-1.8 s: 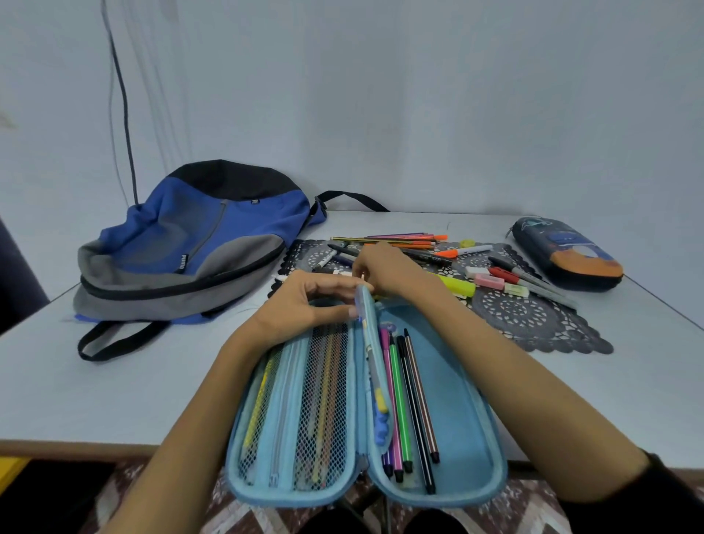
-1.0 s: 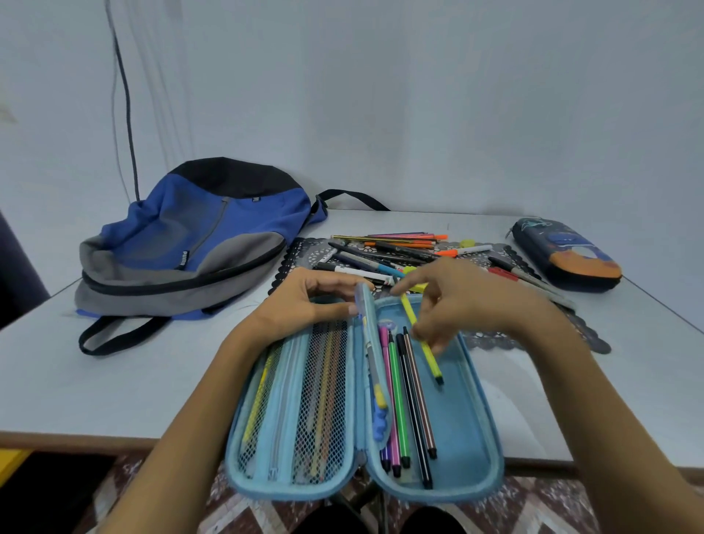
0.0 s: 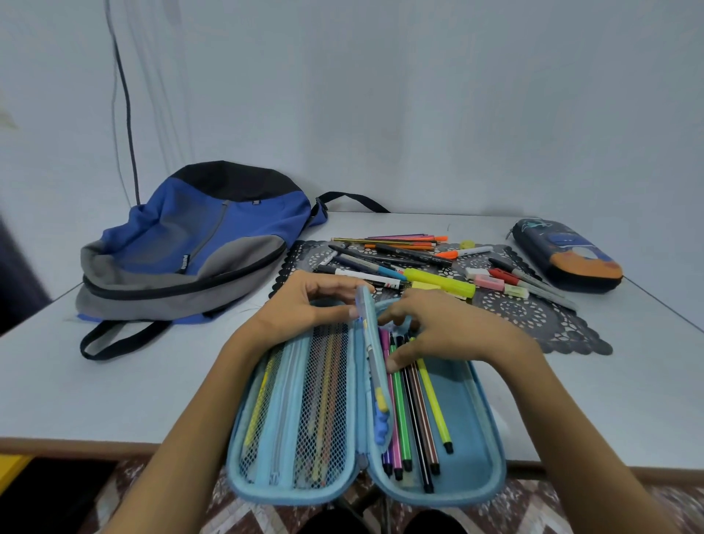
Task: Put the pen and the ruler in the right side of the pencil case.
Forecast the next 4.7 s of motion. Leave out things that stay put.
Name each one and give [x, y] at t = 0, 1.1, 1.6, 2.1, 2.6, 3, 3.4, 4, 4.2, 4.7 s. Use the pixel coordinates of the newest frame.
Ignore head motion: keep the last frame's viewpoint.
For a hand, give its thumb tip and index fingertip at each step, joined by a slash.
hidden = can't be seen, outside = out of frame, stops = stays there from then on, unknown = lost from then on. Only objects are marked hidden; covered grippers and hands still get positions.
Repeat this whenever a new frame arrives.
pink and orange pens: [409, 238] [409, 238] [409, 238] [401, 235] [399, 238] [399, 241] [398, 243] [389, 209] [401, 243] [432, 245]
right hand: [377, 363]/[366, 317] [389, 347]/[381, 316] [454, 241]/[451, 235] [436, 242]/[423, 234] [442, 244]/[434, 238] [435, 252]/[434, 242] [435, 257]/[434, 250] [436, 201]/[437, 193] [439, 210]/[433, 202] [471, 214]/[452, 207]

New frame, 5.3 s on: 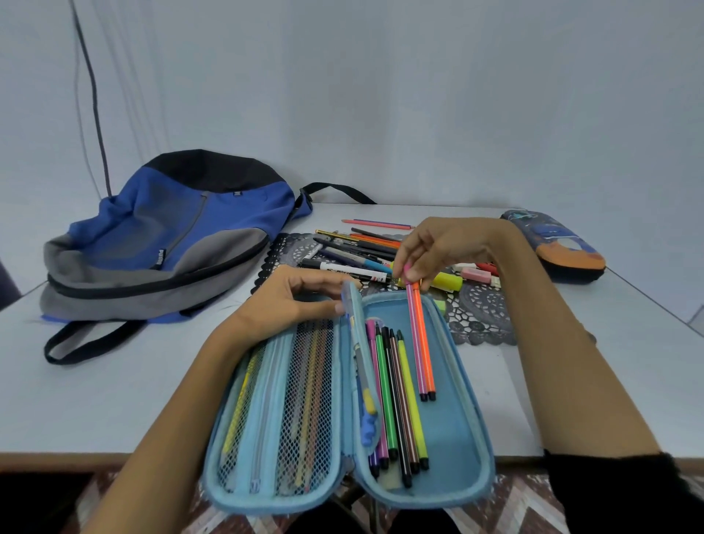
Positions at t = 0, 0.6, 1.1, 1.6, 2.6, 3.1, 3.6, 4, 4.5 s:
pink and orange pens: [420, 336] [427, 405] stops
thick yellow highlighter: [440, 280] [440, 280] [440, 280] [440, 280] [426, 275] [430, 257] [429, 344] [447, 394] [449, 403]
right hand: [409, 280]/[395, 278] [400, 333]/[389, 321] [374, 332]/[360, 321] [383, 322]/[371, 318] [431, 279]/[433, 269] [438, 257]/[442, 244] [415, 310]/[398, 291] [430, 351]/[416, 340] [431, 361]/[421, 347]

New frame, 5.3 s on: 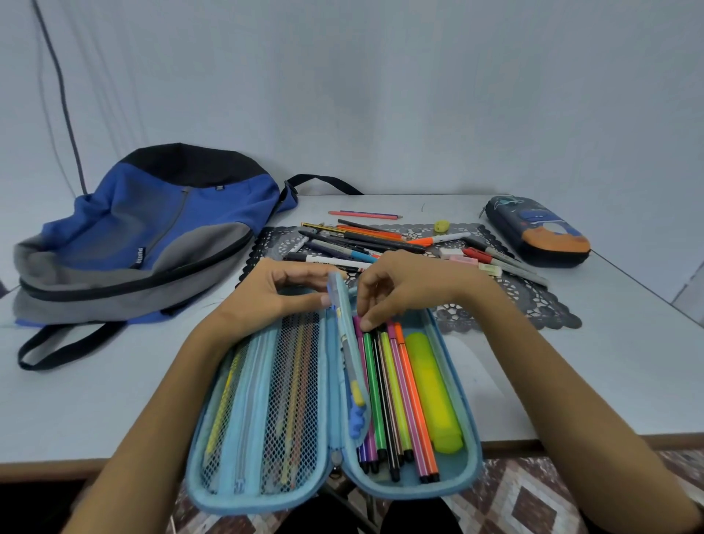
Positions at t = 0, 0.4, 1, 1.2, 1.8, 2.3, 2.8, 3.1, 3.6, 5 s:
pink eraser: [463, 261] [463, 261] [459, 262] [457, 262] [364, 303] stops
white eraser: [451, 253] [451, 253] [451, 253] [451, 253] [451, 253] [451, 253] [439, 238] [439, 256] [404, 296] [410, 324]
right hand: [360, 324]/[362, 316] [361, 325]/[364, 316] [461, 258]/[458, 260] [459, 258]/[456, 258] [370, 309]/[363, 302] [364, 306]/[358, 301] [439, 247]/[425, 238] [445, 254]/[433, 248] [400, 291]/[393, 282] [475, 265]/[470, 258]

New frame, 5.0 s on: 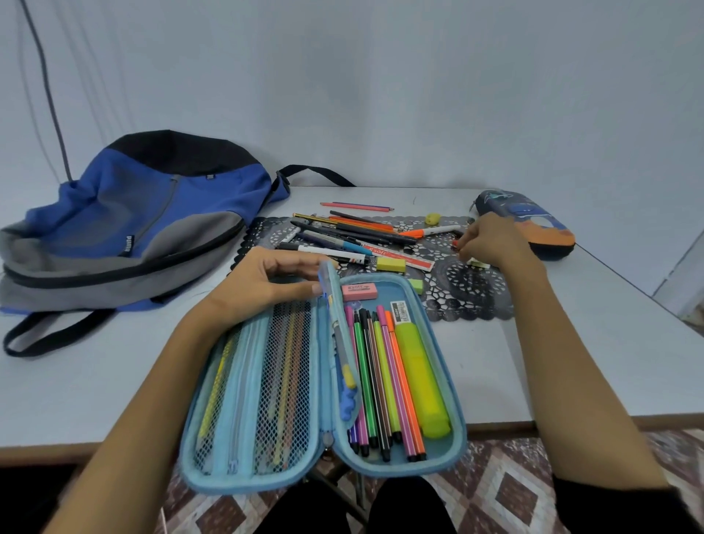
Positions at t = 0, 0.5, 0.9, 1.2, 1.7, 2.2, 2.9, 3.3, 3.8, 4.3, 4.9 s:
pale yellow-green eraser: [479, 262] [445, 264] [394, 282] [394, 289] [394, 293] [390, 296] [390, 298] [390, 298] [390, 298] hidden hidden
left hand: [321, 292]/[334, 264] [328, 293]/[338, 262] [323, 290]/[336, 264] [321, 290]/[336, 264] [322, 291]/[337, 264] [325, 290]/[340, 262] [325, 292]/[338, 266] [323, 292]/[336, 267] [322, 291]/[337, 264] [326, 297]/[340, 277] [303, 276]/[312, 267]
right hand: [465, 257]/[460, 250] [430, 261]/[429, 255] [380, 277]/[379, 274] [374, 289]/[373, 284] [384, 292]/[380, 288] [378, 294]/[380, 284] [357, 299]/[358, 286] [361, 292]/[356, 286] [377, 287]/[370, 284] [353, 293]/[362, 294] [361, 266]/[362, 273]

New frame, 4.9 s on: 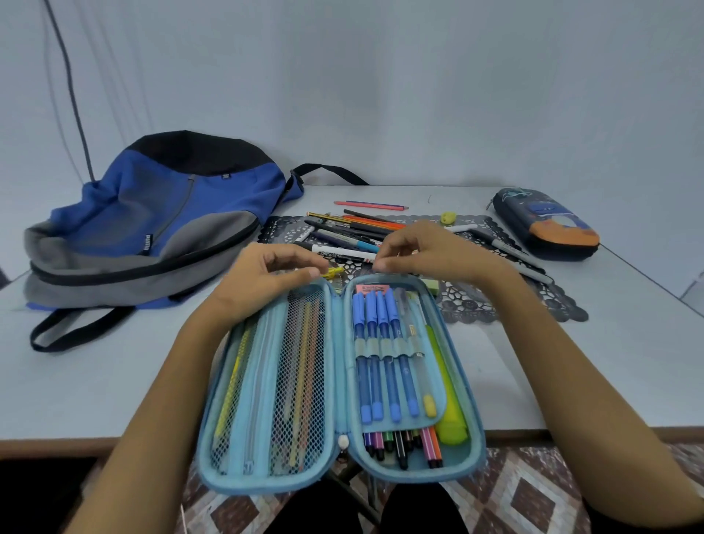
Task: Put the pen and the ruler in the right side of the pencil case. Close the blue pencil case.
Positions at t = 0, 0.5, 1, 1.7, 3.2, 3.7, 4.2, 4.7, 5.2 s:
blue pencil case: [340, 382] [339, 379] [345, 346] [345, 342] [365, 334] [372, 335] [362, 333] stops
left hand: [317, 276]/[326, 266] [286, 279]/[289, 275] [291, 257]/[289, 258] [245, 288]/[244, 298] [403, 251]/[399, 243] [443, 343]/[368, 265] [358, 353]/[380, 273] [303, 337]/[321, 287] [307, 347]/[315, 295]
right hand: [375, 266]/[375, 272] [402, 281]/[404, 285] [398, 263]/[400, 267] [405, 265]/[409, 265] [418, 263]/[414, 270] [380, 242]/[367, 241] [418, 254]/[426, 271] [421, 299]/[402, 278] [460, 245]/[415, 260]

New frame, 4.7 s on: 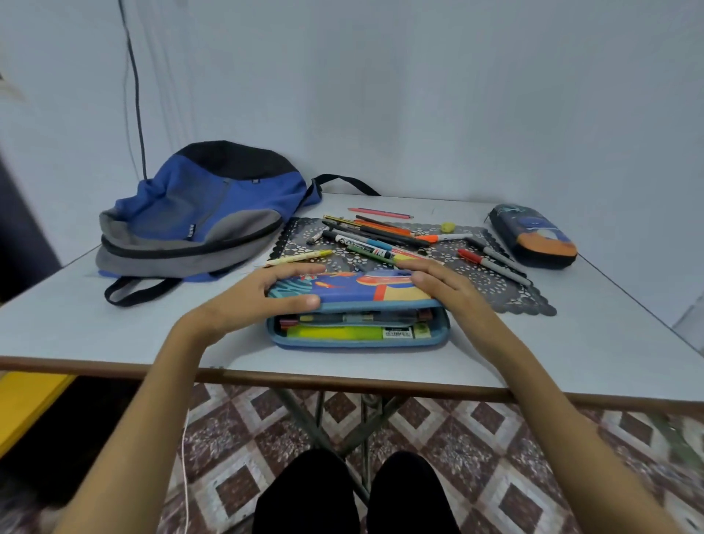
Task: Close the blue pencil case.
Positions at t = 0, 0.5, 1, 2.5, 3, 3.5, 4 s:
left hand: [317, 301]/[332, 268] [318, 309]/[327, 273] [315, 308]/[324, 275] [277, 300]/[301, 278] [285, 294]/[303, 286] [273, 287]/[286, 283] [250, 302]/[260, 294]
right hand: [408, 280]/[396, 266] [444, 242]/[410, 255] [416, 291]/[408, 276] [357, 293]/[339, 274] [356, 311]/[338, 273] stops

